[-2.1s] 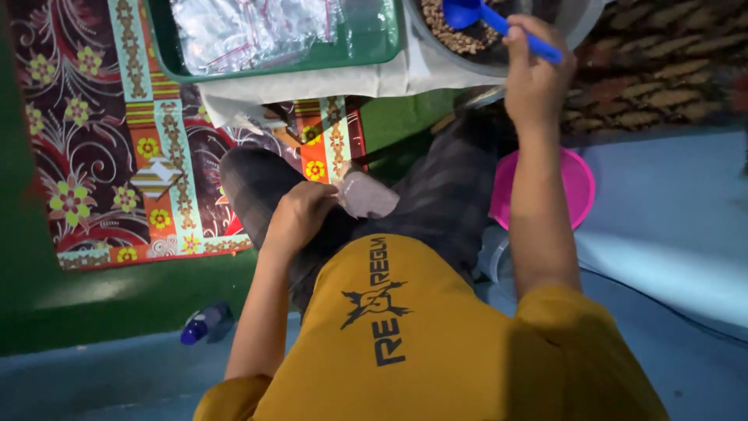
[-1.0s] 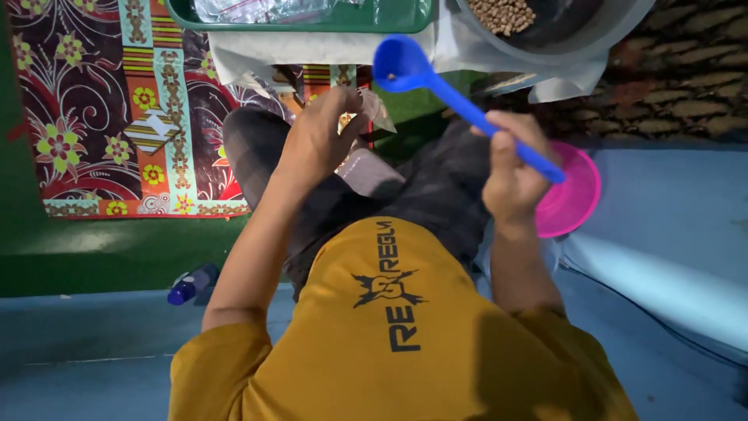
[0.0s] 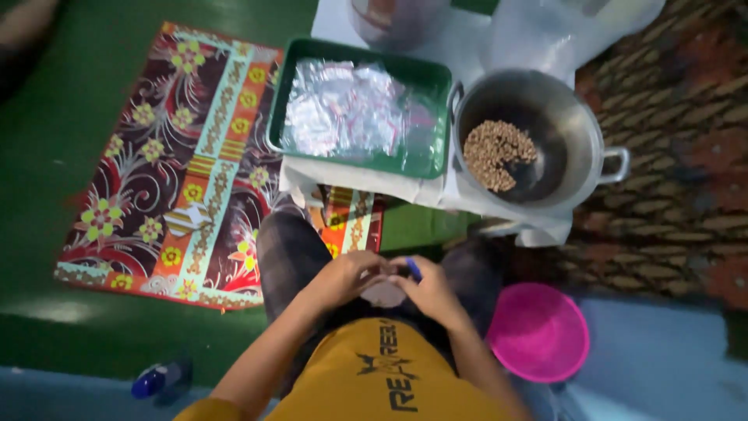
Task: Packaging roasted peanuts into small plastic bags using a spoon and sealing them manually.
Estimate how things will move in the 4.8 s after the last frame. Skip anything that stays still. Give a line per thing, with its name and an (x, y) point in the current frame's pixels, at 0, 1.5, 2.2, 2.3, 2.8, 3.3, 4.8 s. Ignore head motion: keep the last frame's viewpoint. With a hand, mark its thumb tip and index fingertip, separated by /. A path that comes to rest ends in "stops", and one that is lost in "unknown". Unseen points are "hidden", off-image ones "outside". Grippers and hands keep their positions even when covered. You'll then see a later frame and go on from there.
blue plastic spoon: (414, 270) (627, 248) (528, 292) (535, 320) (499, 315) (491, 314) (446, 270)
small clear zip bag: (383, 281) (722, 188) hidden hidden hidden hidden hidden
left hand: (385, 279)/(386, 269) (333, 256)/(328, 247) (337, 261)/(331, 255) (336, 258)/(330, 251) (375, 176)/(373, 170) (350, 141)/(350, 136) (385, 264)/(388, 258)
right hand: (393, 281)/(396, 266) (716, 246)/(729, 244) (452, 269)/(463, 281) (466, 299)/(477, 309) (455, 288)/(466, 312) (455, 282)/(461, 306) (409, 269)/(407, 265)

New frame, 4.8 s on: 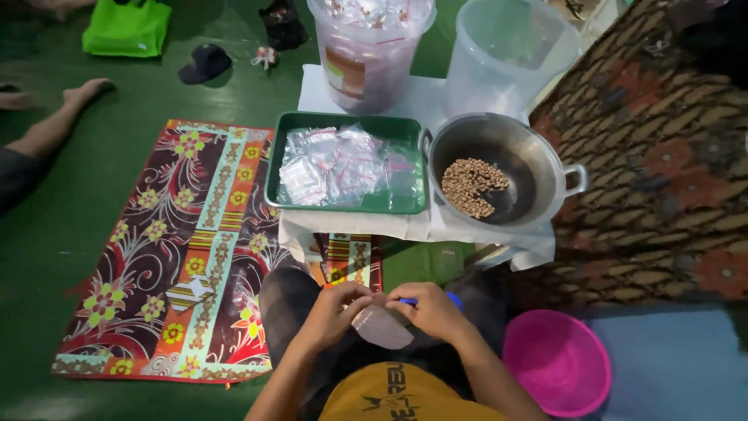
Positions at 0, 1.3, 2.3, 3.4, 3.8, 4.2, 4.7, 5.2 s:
blue plastic spoon: (428, 302) (430, 328) (499, 207) (507, 209) (502, 210) (481, 225) (376, 287) (404, 305)
small clear zip bag: (374, 309) (384, 333) (362, 319) (364, 319) (360, 318) (346, 304) (337, 285) (337, 301)
left hand: (369, 303)/(372, 297) (375, 325)/(388, 322) (359, 331)/(353, 330) (356, 327)/(355, 324) (350, 325)/(349, 323) (338, 309)/(336, 295) (338, 293)/(324, 282) (338, 305)/(332, 301)
right hand: (393, 305)/(391, 301) (394, 331)/(398, 330) (502, 220)/(503, 211) (526, 225)/(521, 216) (524, 226)/(520, 218) (519, 242)/(511, 235) (404, 315)/(399, 304) (443, 349)/(429, 327)

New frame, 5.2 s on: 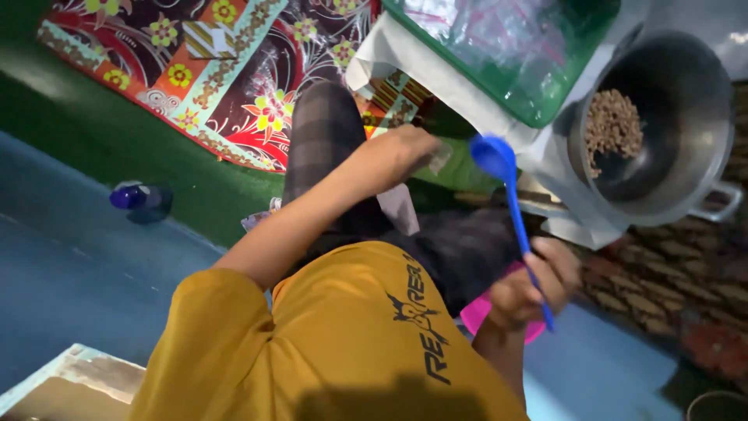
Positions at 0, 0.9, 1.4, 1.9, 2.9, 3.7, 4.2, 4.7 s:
blue plastic spoon: (518, 220) (460, 227) (520, 243) (523, 252) (526, 264) (543, 273) (535, 235) (522, 269)
small clear zip bag: (435, 156) (426, 217) (530, 194) hidden hidden hidden hidden hidden
small clear zip bag: hidden hidden hidden hidden hidden (540, 41) (507, 217) (516, 234)
left hand: (433, 160)/(430, 152) (431, 213)/(427, 209) (377, 169)/(375, 136) (388, 149)/(383, 136) (526, 89)/(520, 46) (529, 52)/(530, 54) (498, 207)/(505, 207) (502, 232)/(502, 226)
right hand: (534, 295)/(524, 256) (433, 212)/(434, 212) (554, 192)/(561, 200) outside (500, 237)/(496, 265) (511, 235)/(504, 263) (497, 237)/(533, 194) (537, 237)/(551, 223)

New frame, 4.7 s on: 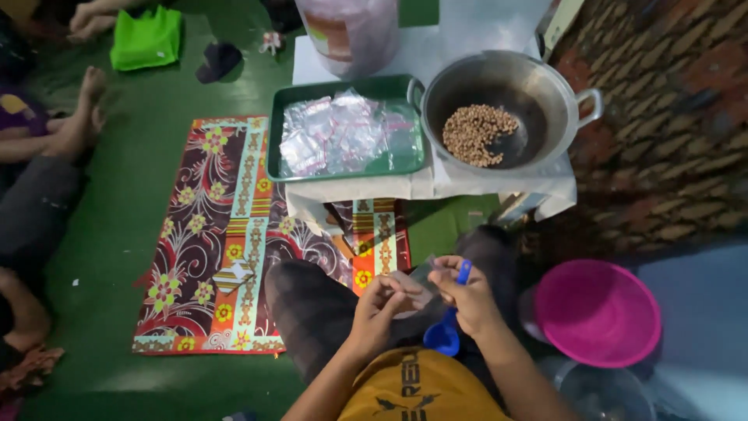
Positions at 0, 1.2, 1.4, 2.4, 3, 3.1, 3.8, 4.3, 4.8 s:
blue plastic spoon: (452, 309) (455, 299) (432, 282) (455, 288) (537, 158) (518, 156) (502, 157) (506, 158) (507, 159)
small clear zip bag: (418, 289) (403, 287) (402, 288) (406, 292) (387, 285) stops
left hand: (401, 295)/(398, 291) (402, 302)/(401, 299) (402, 302)/(401, 299) (401, 305)/(408, 292) (381, 289)/(383, 278) (382, 291)/(384, 280) stops
right hand: (437, 279)/(440, 263) (410, 288)/(416, 286) (411, 286)/(411, 289) (415, 288)/(421, 290) (555, 167)/(547, 155) (519, 159)/(516, 147) (516, 159)/(504, 152) (520, 164)/(513, 155) (525, 168)/(518, 157)

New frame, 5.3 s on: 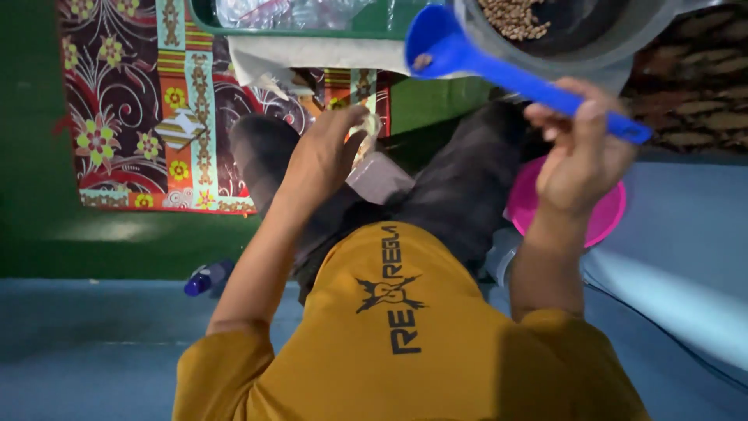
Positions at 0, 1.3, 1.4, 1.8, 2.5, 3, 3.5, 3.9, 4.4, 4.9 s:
blue plastic spoon: (514, 80) (514, 167) (511, 165) (464, 187) (469, 196) (517, 155) (542, 112) hidden hidden hidden
small clear zip bag: (367, 131) (364, 129) (371, 143) (406, 186) (415, 195) (466, 151) (510, 97) (494, 126) (479, 153) (474, 136)
pale plastic stool: (380, 179) (380, 179) (380, 179) (380, 179) (380, 179) (407, 125) (403, 108) (401, 141) (413, 84) (408, 77)
left hand: (360, 139)/(362, 110) (358, 134)/(358, 129) (374, 143)/(373, 140) (401, 185)/(406, 181) (408, 194)/(408, 192) (413, 145)/(405, 126) (382, 130)/(368, 106) (370, 148)/(362, 139) (373, 102)/(359, 94) (377, 97)/(366, 87)
right hand: (592, 106)/(570, 81) (533, 217)/(519, 178) (499, 165)/(488, 150) (414, 184)/(412, 180) (418, 192)/(419, 191) (471, 141)/(467, 138) (524, 83)/(528, 88) (506, 95)/(509, 97) (494, 146)/(495, 143) (483, 124)/(478, 133)

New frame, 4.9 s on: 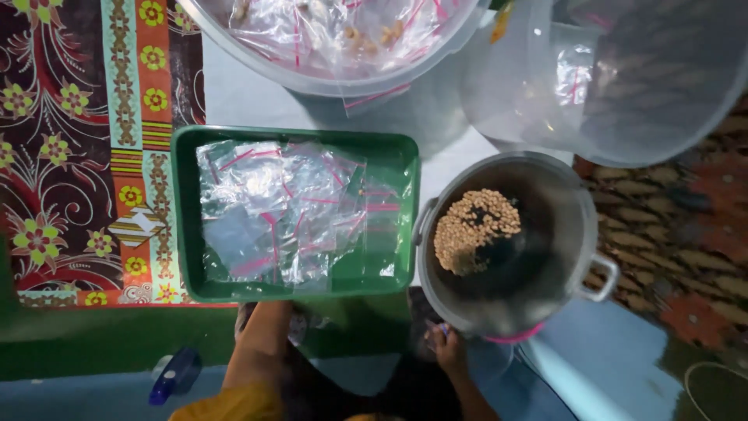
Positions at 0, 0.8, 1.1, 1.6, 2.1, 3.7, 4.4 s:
blue plastic spoon: hidden (448, 366) outside outside outside outside outside
small clear zip bag: (427, 339) (425, 365) (440, 420) outside outside hidden hidden
pale plastic stool: (357, 308) (344, 314) (344, 314) hidden hidden hidden hidden
left hand: (330, 297)/(323, 274) (316, 330)/(309, 331) (322, 378)/(318, 369) outside outside unknown
right hand: (436, 329)/(432, 334) (437, 362)/(434, 362) (445, 417)/(447, 413) outside outside outside outside

